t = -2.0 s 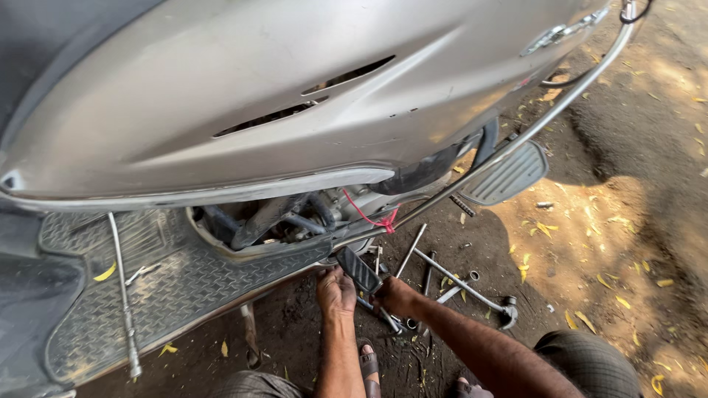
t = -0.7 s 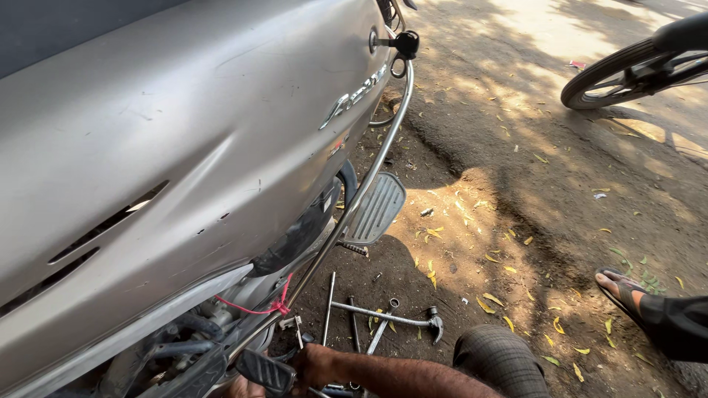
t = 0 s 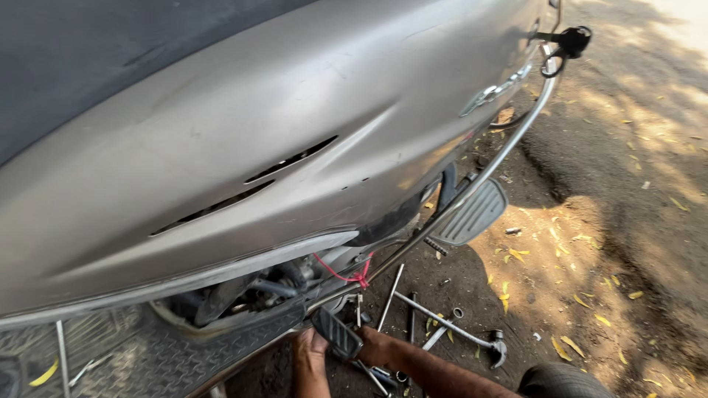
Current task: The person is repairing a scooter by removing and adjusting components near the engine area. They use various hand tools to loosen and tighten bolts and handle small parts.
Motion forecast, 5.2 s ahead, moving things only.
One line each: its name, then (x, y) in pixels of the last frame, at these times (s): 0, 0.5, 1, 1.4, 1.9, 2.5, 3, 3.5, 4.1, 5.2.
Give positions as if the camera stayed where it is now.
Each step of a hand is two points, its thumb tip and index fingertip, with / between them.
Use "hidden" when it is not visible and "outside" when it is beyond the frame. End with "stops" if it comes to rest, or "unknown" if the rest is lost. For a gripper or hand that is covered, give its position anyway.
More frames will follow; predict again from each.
silver T-handle socket wrench: (366, 370) (365, 368) (376, 359) (393, 348) (395, 347) (392, 347) (392, 344) (391, 346) (384, 336) (387, 345)
right hand: (354, 356)/(347, 341) (349, 356)/(344, 334) (359, 349)/(346, 333) (377, 349)/(381, 355) (379, 348)/(383, 353) (378, 349)/(385, 356) (377, 347)/(384, 355) (376, 347)/(383, 356) (371, 338)/(375, 343) (374, 346)/(381, 354)

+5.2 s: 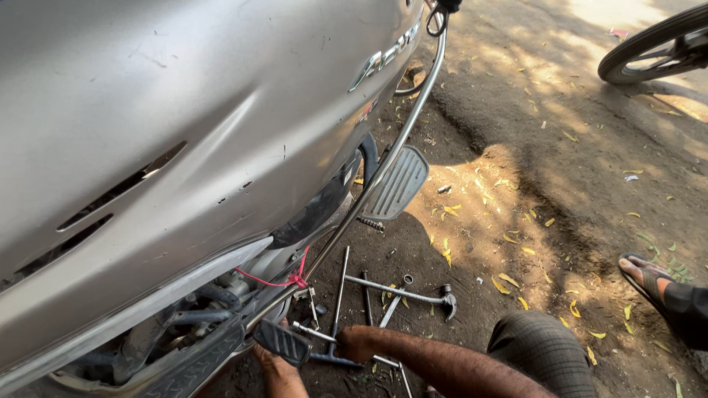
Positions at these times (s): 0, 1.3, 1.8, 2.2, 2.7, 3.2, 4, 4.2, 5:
silver T-handle socket wrench: (347, 346) (346, 374) (335, 378) (340, 371) (340, 377) (328, 386) hidden hidden hidden
left hand: (246, 317)/(260, 305) (264, 329)/(271, 318) (269, 324)/(279, 323) (272, 326)/(275, 317) (266, 332)/(273, 320) (259, 334)/(259, 339) (260, 322)/(271, 313) stops
right hand: (334, 352)/(344, 357) (239, 309)/(235, 289) (235, 279)/(247, 263) (228, 278)/(248, 263) (227, 282)/(237, 274) (233, 280)/(238, 272) (221, 271)/(235, 264) stops

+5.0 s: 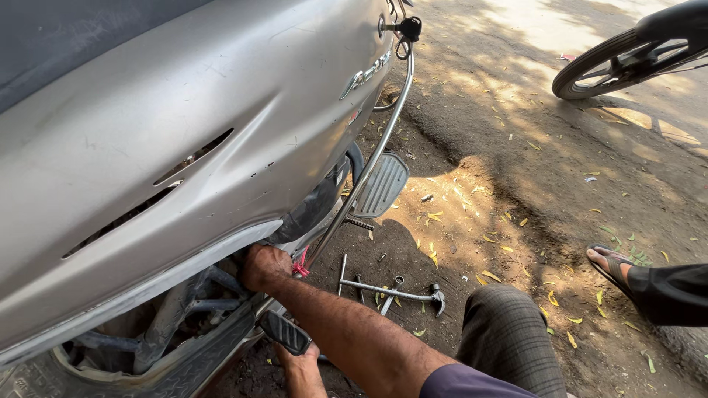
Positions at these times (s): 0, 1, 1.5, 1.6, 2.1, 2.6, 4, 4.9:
light grey engine side cover with kick lever: hidden hidden hidden hidden hidden (301, 299) (315, 272) (338, 331)
left hand: (278, 326)/(288, 319) (262, 323)/(265, 318) (257, 324)/(261, 314) (258, 324)/(262, 313) (269, 294)/(278, 282) (277, 286)/(291, 269) (300, 344)/(307, 342) (321, 326)/(340, 322)
right hand: (244, 272)/(257, 263) (310, 300)/(310, 296) (389, 290)/(389, 297) (387, 297)/(383, 304) (375, 336)/(367, 342) (382, 354)/(380, 357) (364, 281)/(363, 273) (376, 370)/(377, 358)

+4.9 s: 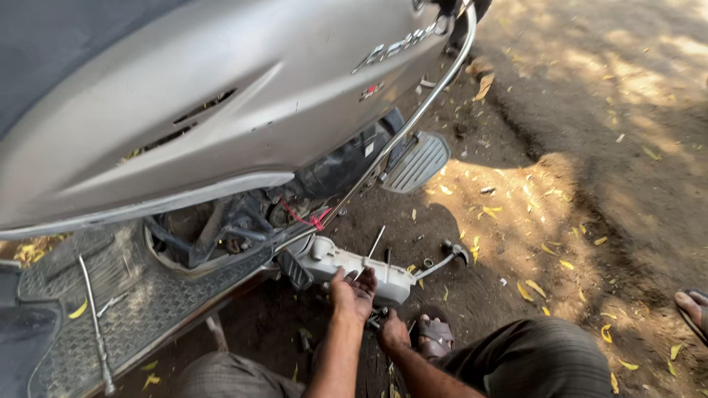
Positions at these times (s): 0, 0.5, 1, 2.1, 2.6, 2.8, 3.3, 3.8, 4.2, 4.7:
silver T-handle socket wrench: (365, 320) (365, 320) (365, 320) (365, 320) (365, 320) (365, 320) (365, 320) (357, 305) (351, 338) hidden
light grey engine side cover with kick lever: (356, 276) (340, 271) stops
left hand: (341, 267)/(358, 268) (239, 263)/(248, 263) (262, 273)/(264, 272) (272, 258)/(272, 255) (267, 257)/(262, 255) (246, 254)/(253, 253) (178, 279)/(214, 265) (208, 266)/(228, 256) (243, 260)/(249, 260) (305, 255)/(313, 264)
right hand: (385, 321)/(389, 312) (358, 246)/(356, 246) (319, 209)/(307, 213) (309, 208)/(307, 208) (375, 227)/(369, 234) (420, 268)/(418, 277) (385, 340)/(391, 334) (390, 339)/(388, 326) (385, 373)/(375, 363) (378, 313)/(366, 298)

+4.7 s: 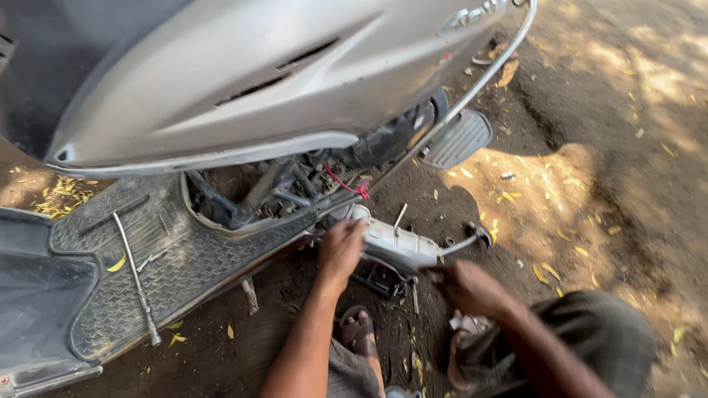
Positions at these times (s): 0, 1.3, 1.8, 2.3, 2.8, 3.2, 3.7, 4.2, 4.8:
silver T-handle socket wrench: hidden (376, 158) (371, 176) (366, 206) (354, 169) (353, 168) (355, 166) (349, 157) (343, 164)
left hand: (361, 224)/(366, 234) (371, 198)/(377, 210) (359, 206)/(363, 211) (353, 226)/(365, 231) (360, 265)/(371, 273) (369, 273)/(380, 282) (377, 273)/(386, 284) stops
right hand: (433, 283)/(417, 269) (391, 229)/(384, 211) (378, 267)/(368, 229) (422, 251)/(400, 247) (355, 205)/(356, 199) (353, 183)/(348, 186) (350, 181)/(346, 187) (354, 188)/(350, 193) (352, 192)/(349, 191)

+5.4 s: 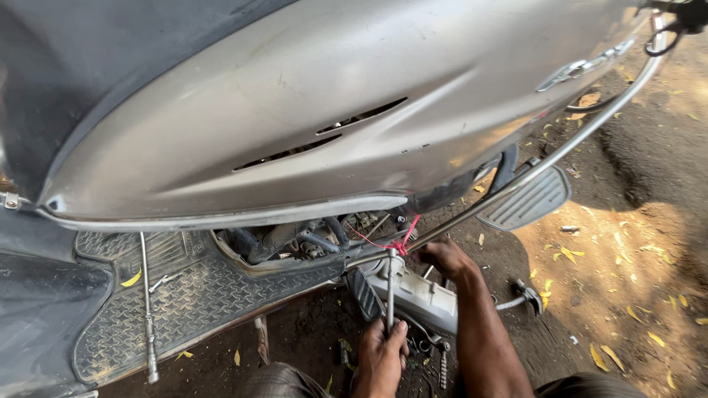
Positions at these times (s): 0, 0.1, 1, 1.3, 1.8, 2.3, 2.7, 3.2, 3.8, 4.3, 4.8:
silver T-handle socket wrench: (391, 313) (387, 309) (386, 377) (381, 373) (360, 363) (349, 359) (340, 359) (342, 357) (356, 370) (307, 345) (250, 300)
metal starter drive gear assembly: (426, 255) (443, 271) (438, 358) (431, 348) (415, 335) (386, 318) (368, 314) (358, 309) (383, 321) (315, 301) (230, 272)
left hand: (402, 323)/(405, 332) (403, 323)/(402, 327) (432, 384)/(423, 350) (423, 370)/(412, 335) (406, 361)/(396, 327) (380, 346)/(375, 318) (351, 330)/(361, 319) (341, 325)/(358, 317) (373, 346)/(374, 328) (303, 317)/(313, 309) (222, 282)/(232, 276)
right hand: (416, 248)/(417, 253) (438, 264)/(435, 268) (463, 379)/(447, 339) (450, 365)/(439, 329) (435, 351)/(425, 319) (448, 360)/(425, 317) (446, 377)/(403, 338) (417, 358)/(403, 337) (398, 337)/(398, 336) (415, 314)/(413, 312) (445, 302)/(442, 300)

